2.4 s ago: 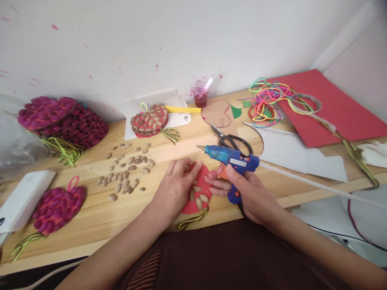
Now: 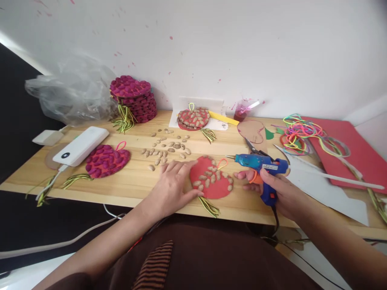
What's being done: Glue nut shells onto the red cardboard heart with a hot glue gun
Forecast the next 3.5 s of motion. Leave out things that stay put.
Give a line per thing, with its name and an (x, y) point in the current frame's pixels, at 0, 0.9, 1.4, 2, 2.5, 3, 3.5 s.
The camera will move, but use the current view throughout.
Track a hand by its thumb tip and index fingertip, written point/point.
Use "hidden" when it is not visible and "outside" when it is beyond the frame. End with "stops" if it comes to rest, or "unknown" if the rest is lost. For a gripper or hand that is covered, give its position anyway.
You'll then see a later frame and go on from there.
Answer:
blue hot glue gun: (266, 165) (258, 160) (256, 161) (256, 160) (252, 160) stops
left hand: (201, 190)/(198, 163) (176, 186)/(197, 173) (135, 137)/(140, 139) (150, 135)/(154, 136) (156, 140)/(158, 140) (156, 139)/(159, 140) (159, 132)/(158, 133)
right hand: (259, 167)/(249, 176) (251, 161)/(241, 169) (247, 164)/(241, 167) (243, 168)/(239, 169) (240, 169)/(239, 171) (239, 173)/(239, 171) (239, 170)/(239, 171)

